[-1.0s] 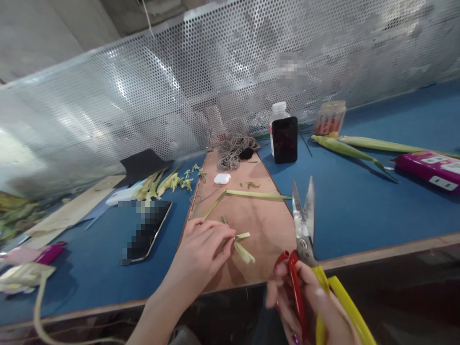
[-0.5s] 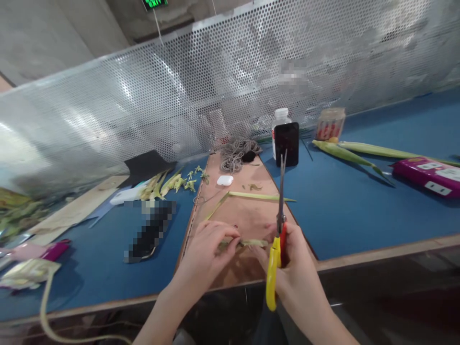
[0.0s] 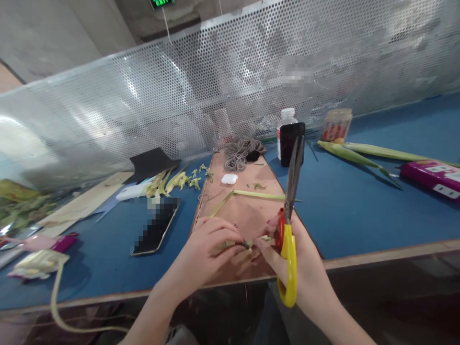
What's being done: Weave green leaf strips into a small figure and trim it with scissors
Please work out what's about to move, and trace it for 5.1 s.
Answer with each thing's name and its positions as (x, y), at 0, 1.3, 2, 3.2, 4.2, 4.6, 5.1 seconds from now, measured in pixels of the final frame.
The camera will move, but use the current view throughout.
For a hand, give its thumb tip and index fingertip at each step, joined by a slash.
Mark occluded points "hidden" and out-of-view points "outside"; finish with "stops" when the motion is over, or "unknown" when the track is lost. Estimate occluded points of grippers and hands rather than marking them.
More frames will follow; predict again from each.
red and yellow handled scissors: (287, 218) (256, 228) (284, 211) (247, 292) (238, 322) (236, 317) (234, 302)
left hand: (240, 245)/(244, 243) (241, 233)/(247, 233) (242, 239)/(246, 239) (243, 249)/(246, 235) (244, 247)/(243, 249) (245, 261)/(244, 259) (243, 249)/(246, 248)
right hand: (256, 238)/(270, 227) (270, 256)/(262, 229) (261, 234)/(273, 217) (271, 262)/(255, 259) (257, 290)/(249, 285) (261, 286)/(250, 281) (267, 274)/(252, 264)

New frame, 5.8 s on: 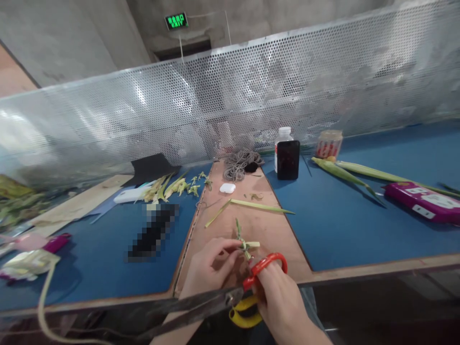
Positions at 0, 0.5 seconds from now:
red and yellow handled scissors: (230, 300) (287, 282)
left hand: (235, 252)/(240, 247) (233, 263)/(235, 259)
right hand: (260, 278)/(247, 264) (305, 301)/(302, 274)

